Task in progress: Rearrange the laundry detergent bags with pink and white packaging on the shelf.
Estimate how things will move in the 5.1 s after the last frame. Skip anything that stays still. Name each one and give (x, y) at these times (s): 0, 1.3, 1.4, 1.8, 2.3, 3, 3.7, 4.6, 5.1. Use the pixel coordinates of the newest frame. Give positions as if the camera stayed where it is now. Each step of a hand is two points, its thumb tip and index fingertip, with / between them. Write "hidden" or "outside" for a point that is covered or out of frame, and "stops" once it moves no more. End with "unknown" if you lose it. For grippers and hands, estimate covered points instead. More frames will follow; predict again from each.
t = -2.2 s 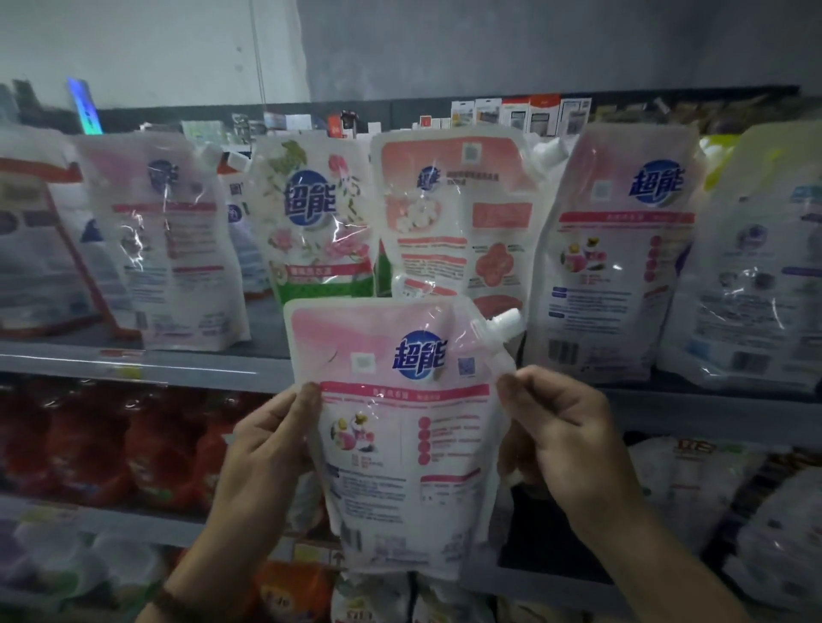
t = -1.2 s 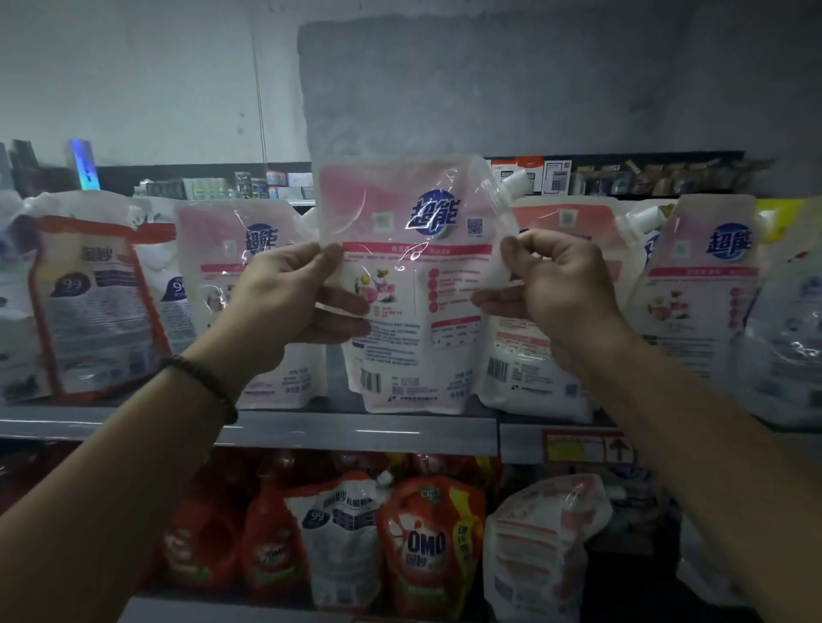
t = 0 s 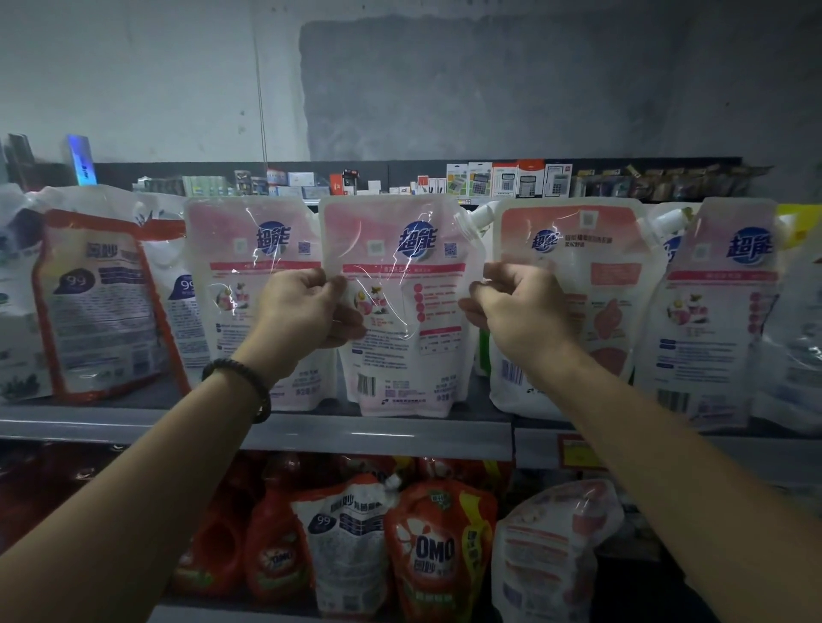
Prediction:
peach and white detergent pouch: (575, 306) (575, 306) (572, 310) (570, 313) (572, 312) (559, 316) (684, 325) (753, 537) (720, 565)
left hand: (341, 278)/(351, 290) (525, 322)/(500, 282) (535, 323)/(517, 294) (523, 303)/(523, 307) (510, 301)/(527, 307) (495, 305)/(507, 308) (592, 321)/(610, 325) (676, 514)/(687, 535) (658, 560)/(666, 559)
right hand: (471, 283)/(471, 271) (615, 324)/(613, 307) (613, 328)/(614, 305) (597, 341)/(593, 322) (605, 330)/(615, 318) (641, 297)/(642, 322) outside/(816, 329) outside (793, 552)/(792, 561)

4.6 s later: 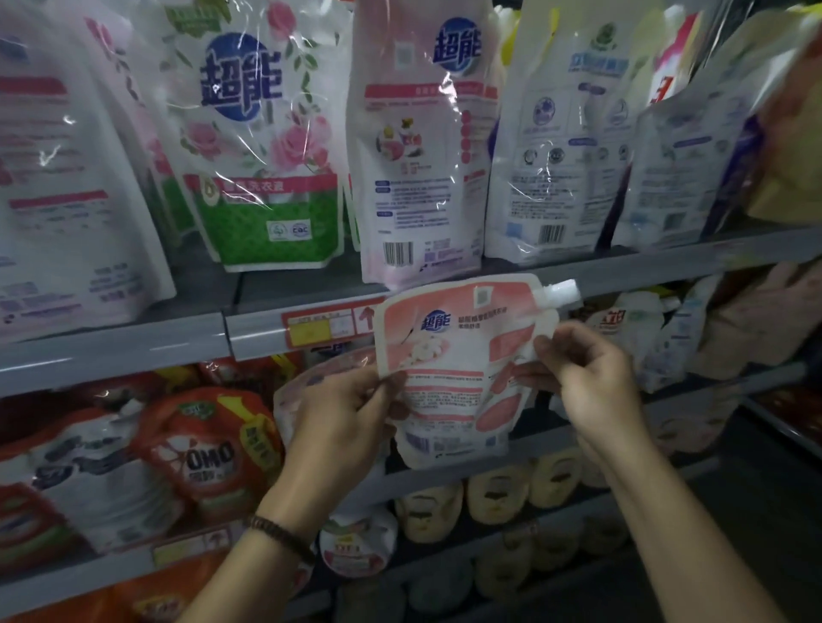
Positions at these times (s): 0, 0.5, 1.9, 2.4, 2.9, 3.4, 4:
peach and white detergent pouch: (460, 370) (457, 394) (440, 395) (439, 393) stops
left hand: (397, 367)/(411, 383) (416, 404)/(422, 401) (400, 394)/(398, 394) (391, 405)/(393, 395) (320, 380)/(340, 398) (161, 371)/(200, 385) outside
right hand: (535, 339)/(531, 343) (518, 367)/(515, 375) (496, 371)/(491, 373) (478, 386)/(480, 382) (397, 375)/(386, 382) (264, 353)/(251, 361) outside

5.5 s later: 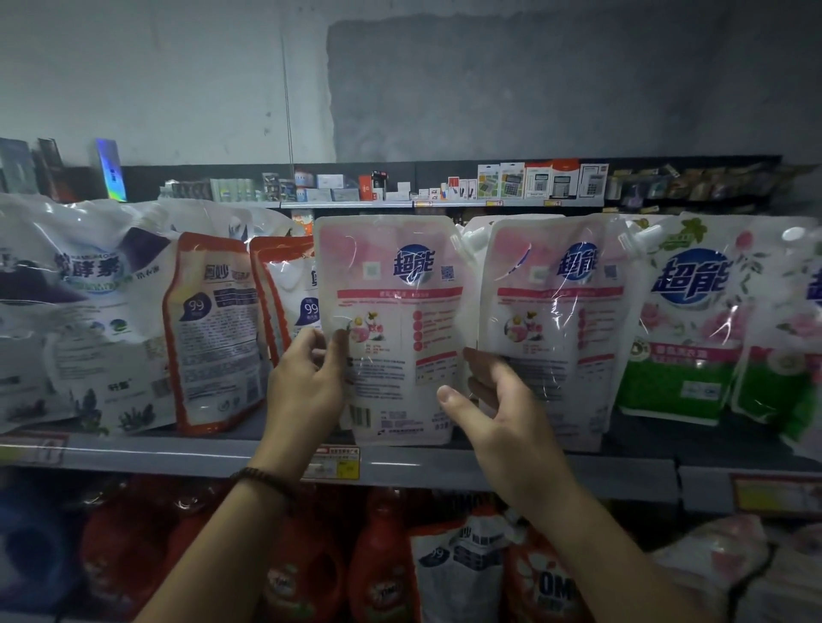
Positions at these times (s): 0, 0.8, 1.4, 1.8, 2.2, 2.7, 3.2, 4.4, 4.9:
pink and white detergent pouch: (389, 330) (388, 332) (398, 307) (473, 291) (590, 291) (698, 306) (700, 325) (675, 326) (675, 326)
left hand: (349, 319)/(346, 350) (324, 335)/(336, 353) (328, 308)/(332, 338) (395, 291)/(402, 322) (521, 294)/(528, 324) (638, 311)/(640, 333) (648, 336)/(648, 345) (702, 385)/(694, 359) (817, 438)/(793, 414)
right hand: (441, 382)/(452, 348) (451, 344)/(466, 322) (487, 312)/(476, 317) (584, 293)/(572, 291) (738, 286)/(722, 293) outside outside outside outside

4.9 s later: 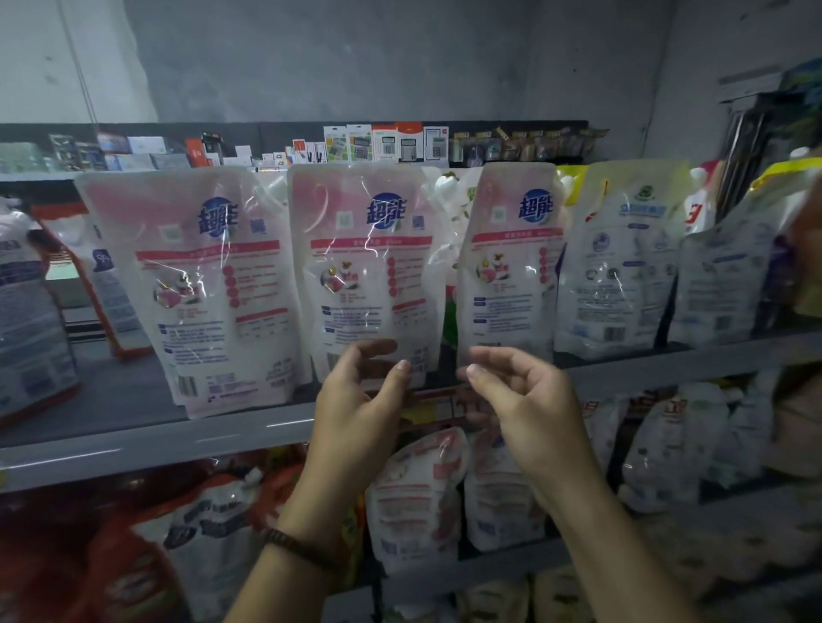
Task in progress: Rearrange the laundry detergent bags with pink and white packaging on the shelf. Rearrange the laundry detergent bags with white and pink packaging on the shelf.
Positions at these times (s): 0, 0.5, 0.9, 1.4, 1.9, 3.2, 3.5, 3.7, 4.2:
white detergent pouch with red logo: (601, 434) (601, 434) (601, 434) (601, 434) (601, 434) (601, 434) (610, 449) (615, 449) (625, 453)
left hand: (404, 359)/(397, 342) (479, 437)/(479, 439) (539, 476)/(540, 470) (686, 500)/(680, 494) (676, 461)/(667, 454) unknown
right hand: (473, 367)/(471, 352) (525, 458)/(516, 446) (597, 487)/(586, 478) (756, 515)/(738, 507) (743, 482)/(732, 481) (688, 439)/(678, 450) (693, 441)/(682, 453) (694, 444)/(684, 454) (694, 435)/(685, 438)

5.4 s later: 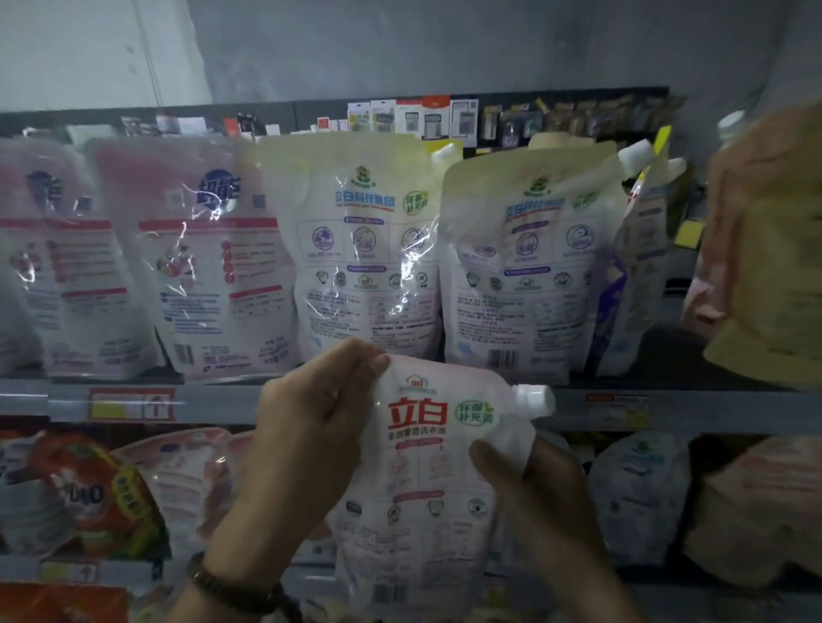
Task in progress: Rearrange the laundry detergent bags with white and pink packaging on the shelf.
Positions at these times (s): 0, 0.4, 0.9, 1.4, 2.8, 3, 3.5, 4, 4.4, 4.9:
white detergent pouch with red logo: (424, 486) (496, 437) (571, 406) (605, 410) (623, 379) (636, 340) (617, 234) (567, 217) (529, 239) (518, 255)
white detergent pouch with yellow top: (527, 259) (527, 259) (527, 259) (503, 263) (409, 349) (400, 397) (364, 451) (379, 487) (401, 483) (415, 495)
left hand: (374, 362)/(382, 383) (460, 295)/(470, 310) (476, 222)/(428, 188) (483, 230)/(458, 247) (352, 266)/(347, 295) (344, 314)/(334, 341) (309, 386)/(303, 409) (354, 404)/(332, 428) (347, 414)/(332, 444) (363, 426)/(349, 451)
right hand: (475, 449)/(470, 430) (548, 411)/(550, 396) (654, 362)/(649, 359) (691, 363)/(680, 355) (716, 333)/(717, 313) (731, 300)/(728, 282) (716, 180)/(718, 163) (652, 156)/(655, 147) (603, 180)/(603, 184) (581, 216)/(569, 216)

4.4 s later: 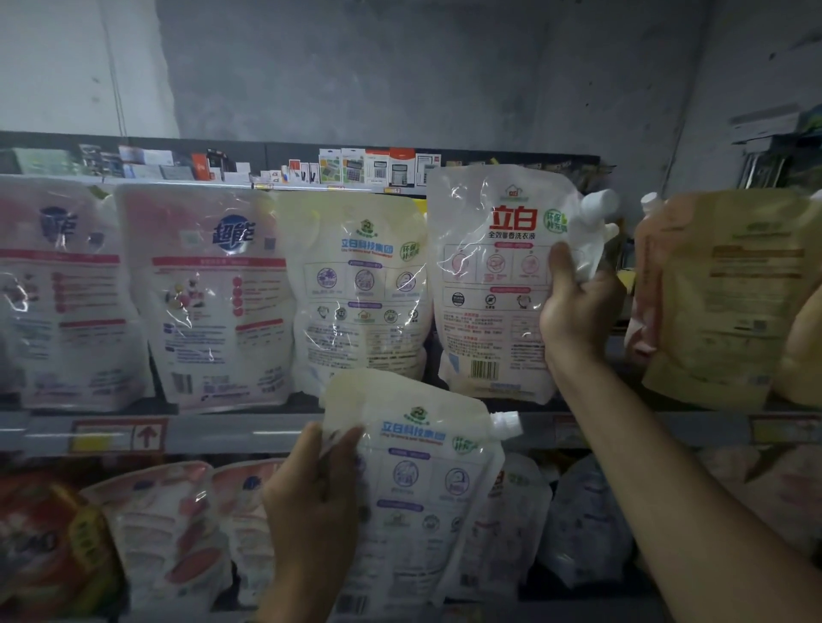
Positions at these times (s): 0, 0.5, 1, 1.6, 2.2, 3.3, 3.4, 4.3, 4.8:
white detergent pouch with red logo: (503, 283) (494, 296) (496, 299) (504, 304) stops
white detergent pouch with yellow top: (401, 498) (412, 508) (419, 507) (424, 496) (393, 520) (372, 530) (372, 531) (380, 531) (383, 526)
left hand: (354, 435)/(340, 462) (368, 445)/(357, 469) (373, 442)/(363, 463) (372, 432)/(362, 469) (344, 462)/(344, 463) (319, 494)/(328, 486) (320, 494)/(331, 488) (338, 501)/(332, 491) (350, 545)/(311, 512)
right hand: (563, 241)/(563, 243) (547, 267)/(536, 266) (534, 268)/(594, 240) (555, 405)/(530, 419) (457, 484)/(454, 499) (427, 499)/(418, 510) (426, 503)/(418, 509) (422, 505)/(416, 509) (447, 530)/(452, 526)

